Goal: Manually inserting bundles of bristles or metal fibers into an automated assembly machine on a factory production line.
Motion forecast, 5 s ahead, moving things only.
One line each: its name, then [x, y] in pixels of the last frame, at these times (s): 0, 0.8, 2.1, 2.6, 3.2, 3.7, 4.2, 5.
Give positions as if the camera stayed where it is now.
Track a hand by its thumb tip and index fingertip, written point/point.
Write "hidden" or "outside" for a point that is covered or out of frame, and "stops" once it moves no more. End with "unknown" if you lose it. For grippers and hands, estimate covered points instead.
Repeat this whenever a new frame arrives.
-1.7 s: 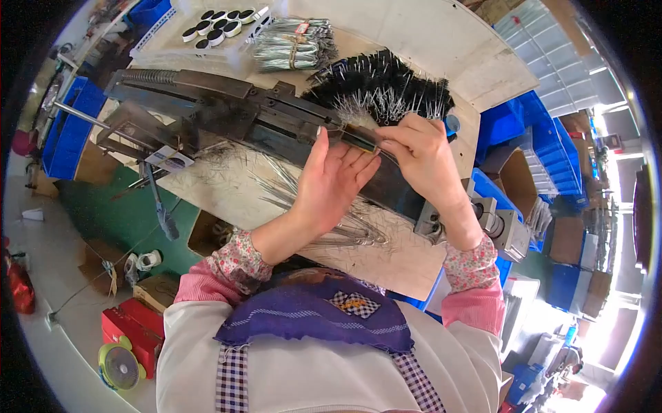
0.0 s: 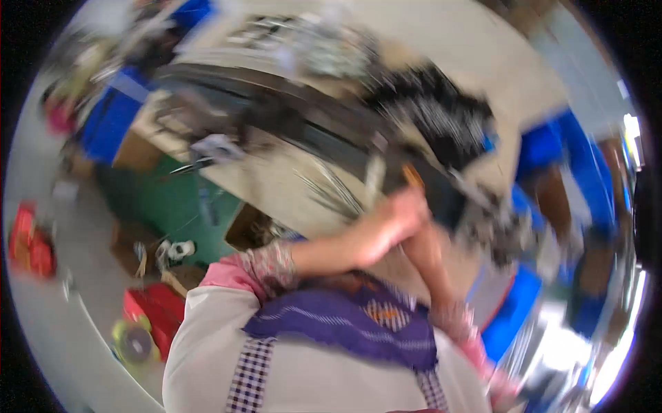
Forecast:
yellow bristle holder: [413, 177] [413, 177] [413, 177] [413, 177] [413, 177] [402, 188] [415, 224] [491, 180]
small dark metal scraper: hidden [487, 262] hidden [425, 144] [405, 138] [423, 181] [436, 220] [523, 182]
cream clamp handle: [374, 176] [374, 176] [374, 176] [374, 176] [343, 159] [367, 175] stops
wire brush stem: [431, 165] [431, 165] [426, 117] hidden hidden hidden hidden hidden
wire brush stem: hidden hidden [392, 233] [409, 136] [393, 133] [423, 156] stops
tuft of black bristles: hidden hidden hidden hidden hidden hidden [258, 132] [416, 143]
left hand: [407, 206]/[423, 196] [351, 258]/[339, 187] [399, 219]/[396, 225] [386, 138]/[396, 136] [342, 136]/[375, 158] [171, 199]/[154, 195] [263, 140]/[279, 150] [417, 149]/[419, 164]
right hand: [400, 230]/[403, 218] [470, 250]/[472, 250] [427, 135]/[432, 126] [418, 150]/[424, 141] [397, 139]/[399, 134] [413, 196]/[410, 173] [420, 215]/[429, 216] [503, 172]/[499, 171]

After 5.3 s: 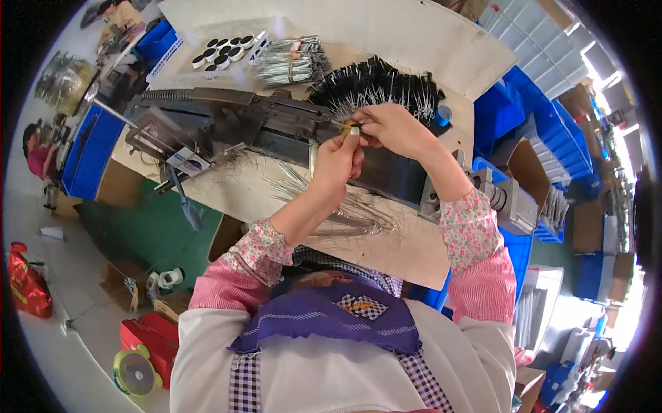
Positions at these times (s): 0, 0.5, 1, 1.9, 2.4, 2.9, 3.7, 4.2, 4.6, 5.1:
yellow bristle holder: [350, 127] [366, 133] [351, 127] [350, 132] [340, 120] [361, 142] [367, 160] stops
small dark metal scraper: [429, 123] [375, 113] [365, 115] [353, 118] [348, 116] [383, 211] [490, 208] [407, 152] [403, 146] [399, 140]
blue machine lever: [191, 214] [191, 214] [191, 214] [191, 214] [191, 214] [191, 214] [147, 224] [182, 218] stops
wire brush stem: [363, 131] [363, 131] [363, 131] [363, 131] [363, 131] [363, 131] [363, 131] [363, 131] [362, 127] [345, 101]
wire brush stem: hidden hidden hidden hidden hidden hidden hidden hidden [349, 148] [312, 216]
left hand: [356, 130]/[364, 145] [344, 120]/[385, 134] [309, 122]/[357, 123] [311, 114]/[358, 121] [303, 113]/[347, 120] [344, 135]/[356, 137] [151, 223]/[124, 217] [343, 191]/[349, 196] [349, 159]/[355, 176] [309, 211]/[314, 224]
right hand: [365, 126]/[356, 120] [371, 123]/[365, 126] [379, 122]/[374, 112] [369, 121]/[365, 115] [362, 127]/[364, 119] [390, 213]/[389, 201] [474, 203]/[474, 197] [387, 148]/[383, 143] [385, 138]/[375, 127] [359, 112]/[356, 110]

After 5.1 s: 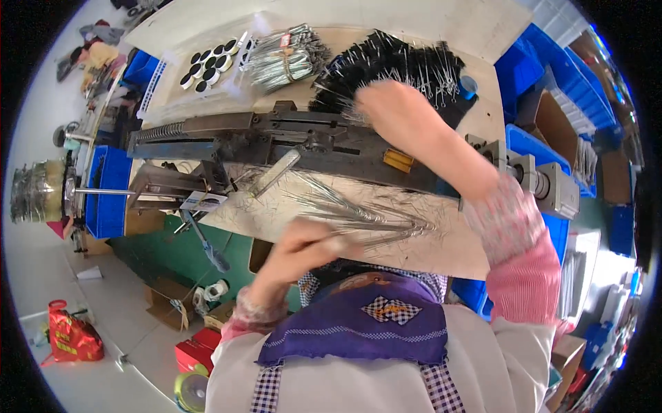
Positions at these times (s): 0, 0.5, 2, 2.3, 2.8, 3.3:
yellow bristle holder: [398, 160] [398, 160] [398, 149] [423, 209] [445, 146] [384, 127]
small dark metal scraper: [428, 140] [422, 131] hidden hidden hidden [393, 101]
wire brush stem: [346, 240] [407, 138] [384, 136] stops
tuft of black bristles: hidden hidden [222, 177] [254, 181] [371, 129] [368, 121]
left hand: [342, 243]/[350, 252] [400, 150]/[394, 151] [226, 182]/[248, 187] [259, 185]/[273, 192] [374, 133]/[385, 148] [365, 129]/[383, 145]
right hand: [374, 109]/[370, 107] [417, 144]/[415, 127] [400, 145]/[403, 137] [420, 188]/[432, 183] [460, 145]/[457, 136] [384, 116]/[379, 119]

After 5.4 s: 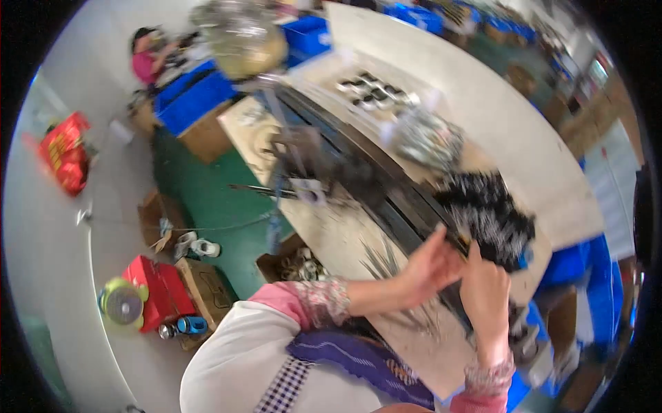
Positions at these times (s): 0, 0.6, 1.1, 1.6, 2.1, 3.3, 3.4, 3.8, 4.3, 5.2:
yellow bristle holder: [462, 246] [451, 268] [451, 282] [451, 282] [451, 282] [451, 282] [451, 282] [451, 282] [451, 282] [444, 273]
small dark metal scraper: hidden hidden [430, 329] [517, 358] [581, 201] hidden hidden [475, 256] [459, 231] hidden
blue machine lever: [274, 233] [274, 233] [221, 219] [259, 239] stops
wire brush stem: hidden hidden hidden [474, 340] [420, 356] [449, 305] [453, 301] [481, 269] [488, 278] [501, 297]
left hand: [439, 223]/[458, 243] [454, 279]/[452, 273] [235, 217]/[208, 195] [433, 348]/[462, 286] [396, 274]/[402, 276] [436, 293]/[426, 291] [449, 284]/[437, 282] [455, 248]/[448, 243] [384, 252]/[388, 270] [315, 198]/[325, 214]
right hand: [472, 266]/[476, 244] [424, 328]/[431, 318] [424, 331]/[430, 321] [504, 342]/[510, 338] [554, 208]/[546, 192] [459, 237]/[468, 231] [469, 272]/[482, 264] [471, 259]/[474, 253] [456, 233]/[455, 227] [440, 281]/[444, 276]

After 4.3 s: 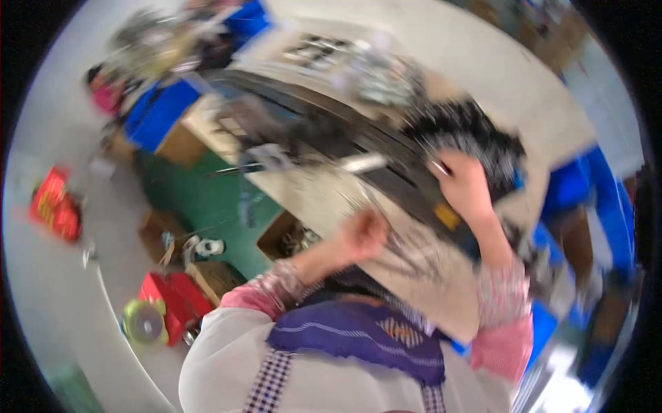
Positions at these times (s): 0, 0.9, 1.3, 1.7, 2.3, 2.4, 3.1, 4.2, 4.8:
yellow bristle holder: [447, 216] [439, 216] [440, 232] [438, 240] [435, 250] [431, 257] [459, 185] hidden [440, 182]
small dark metal scraper: [442, 167] hidden hidden hidden hidden hidden hidden [439, 188] [455, 185]
tuft of black bristles: hidden [292, 155] [308, 165] [463, 200] [442, 181] [441, 179] [452, 177] hidden [440, 181]
left hand: [373, 204]/[380, 221] [295, 165]/[309, 179] [312, 171]/[321, 181] [463, 200]/[458, 218] [443, 184]/[444, 203] [441, 180]/[443, 199] [449, 182]/[452, 200] [410, 166]/[463, 190] [404, 159]/[452, 182]
right hand: [439, 170]/[437, 164] [436, 225]/[438, 218] [443, 217]/[456, 215] [443, 241]/[446, 228] [442, 264]/[442, 254] [442, 266]/[442, 255] [470, 178]/[465, 176] [459, 204]/[455, 175] [467, 191]/[463, 183]

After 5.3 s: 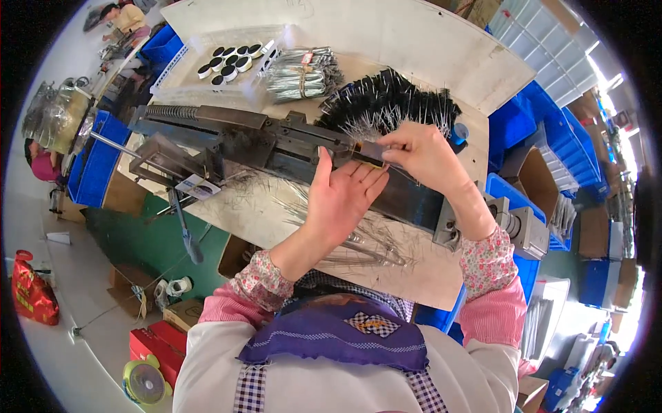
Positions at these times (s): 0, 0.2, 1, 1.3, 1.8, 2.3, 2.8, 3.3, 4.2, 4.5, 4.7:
yellow bristle holder: [368, 158] [370, 159] [361, 152] [363, 153] [399, 185] stops
small dark metal scraper: [372, 151] [372, 151] hidden hidden [395, 252] [410, 248] [426, 247] [409, 247] [406, 180] [408, 184] [412, 194]
cream clamp handle: [334, 197] [334, 197] [334, 197] [334, 197] [334, 197] [334, 197] [334, 197] [334, 197] [334, 197] [324, 171] [274, 173]
blue machine lever: [192, 246] [192, 246] [192, 246] [192, 246] [192, 246] [173, 245] [182, 250] stops
wire brush stem: hidden hidden hidden hidden hidden hidden hidden hidden [370, 207] [291, 162] [232, 219]
left hand: [319, 145]/[376, 152] [320, 144]/[376, 151] [317, 146]/[372, 152] [330, 139]/[373, 147] [378, 205]/[391, 197] [180, 244]/[151, 236] [417, 252]/[434, 229] [311, 257]/[310, 259] [375, 236]/[370, 242] [323, 236]/[334, 196] [235, 219]/[253, 222]
right hand: [388, 153]/[384, 145] [389, 154]/[384, 146] [385, 162]/[380, 145] [387, 171]/[385, 152] [392, 256]/[398, 249] [401, 248]/[406, 242] [434, 252]/[443, 249] [397, 250]/[407, 248] [420, 180]/[411, 172] [422, 187]/[409, 172] [416, 199]/[410, 189]

